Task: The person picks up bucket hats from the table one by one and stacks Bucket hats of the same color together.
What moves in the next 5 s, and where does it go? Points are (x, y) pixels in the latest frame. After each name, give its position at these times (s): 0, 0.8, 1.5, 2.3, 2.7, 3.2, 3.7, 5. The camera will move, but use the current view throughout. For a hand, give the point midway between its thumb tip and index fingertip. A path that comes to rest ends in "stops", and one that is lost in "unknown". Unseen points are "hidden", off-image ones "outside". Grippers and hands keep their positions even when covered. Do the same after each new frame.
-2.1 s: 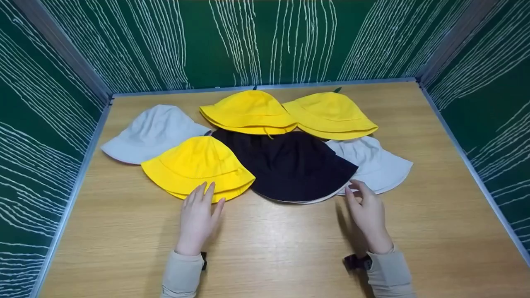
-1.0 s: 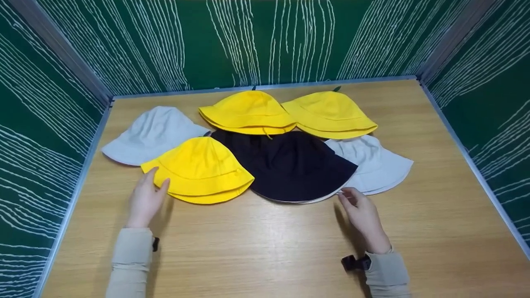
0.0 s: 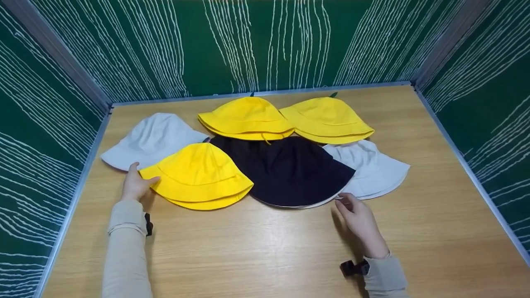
yellow bucket hat: (198, 175) (196, 175) (192, 166) (214, 165) (221, 173) (218, 183) (214, 191) (185, 222)
left hand: (158, 168) (155, 160) (157, 136) (170, 140) (176, 149) (172, 156) (168, 175) (139, 227)
right hand: (347, 195) (346, 196) (339, 194) (308, 178) (289, 178) (278, 197) (275, 195) (243, 212)

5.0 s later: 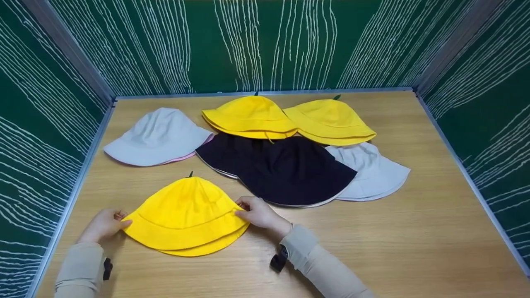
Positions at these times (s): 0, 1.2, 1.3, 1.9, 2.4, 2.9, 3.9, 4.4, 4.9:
yellow bucket hat: (188, 216) (176, 223) stops
left hand: (140, 220) (126, 230) (126, 230) (131, 216) (194, 197) (259, 211) (273, 225) stops
right hand: (245, 209) (237, 215) (238, 215) (249, 208) (265, 202) (298, 190) (349, 155) (380, 139) (383, 130)

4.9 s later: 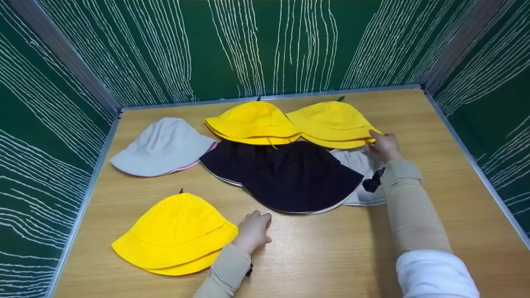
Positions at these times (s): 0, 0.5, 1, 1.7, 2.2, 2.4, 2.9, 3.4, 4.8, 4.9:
light yellow bucket hat: (335, 125) (331, 120) (331, 120) (349, 112) (351, 111) (347, 115) (322, 144) (306, 179) (293, 188) (295, 191)
left hand: (280, 234) (278, 234) (278, 234) (280, 233) (279, 215) (274, 203) (261, 189) (268, 191) (278, 194) (278, 196)
right hand: (390, 131) (367, 126) (372, 128) (385, 113) (391, 112) (386, 118) (373, 140) (355, 162) (355, 155) (356, 153)

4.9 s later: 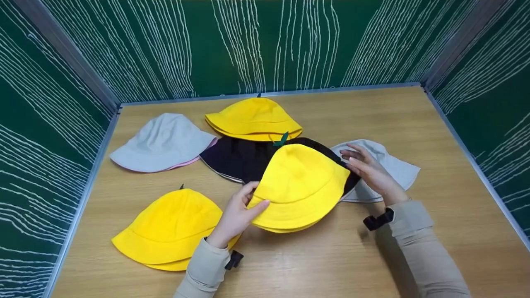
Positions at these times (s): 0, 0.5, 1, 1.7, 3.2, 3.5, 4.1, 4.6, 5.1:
light yellow bucket hat: (297, 187) (295, 196) (284, 207) (242, 215) (182, 229) stops
left hand: (280, 192) (273, 195) (254, 202) (209, 211) (143, 222) (134, 221) (133, 222) (137, 223) (138, 224)
right hand: (357, 150) (338, 177) (327, 191) (288, 200) (226, 218) (222, 219) (221, 221) (223, 217) (231, 217)

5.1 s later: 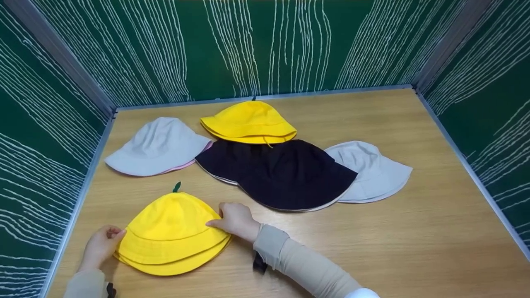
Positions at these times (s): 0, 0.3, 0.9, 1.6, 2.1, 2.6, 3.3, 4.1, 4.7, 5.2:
left hand: (133, 228) (132, 227) (147, 221) (205, 215) (244, 207) (268, 197) stops
right hand: (226, 219) (227, 219) (249, 203) (307, 187) (329, 185) (332, 186) (329, 156) (303, 127) (300, 125) (293, 123)

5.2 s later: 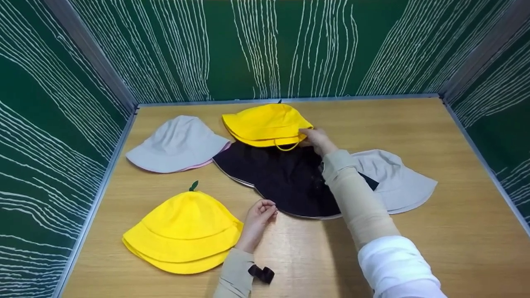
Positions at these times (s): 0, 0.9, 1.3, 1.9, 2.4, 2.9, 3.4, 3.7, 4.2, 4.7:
yellow bucket hat with strap: (268, 125) (271, 122) (278, 122) (292, 137) (303, 160) (314, 166) (327, 173) (326, 180) (325, 192) (313, 197)
left hand: (287, 204) (286, 204) (286, 204) (287, 204) (284, 204) (271, 198) (272, 187) (282, 190) (288, 198) (277, 191)
right hand: (313, 128) (313, 126) (316, 122) (328, 134) (343, 157) unknown

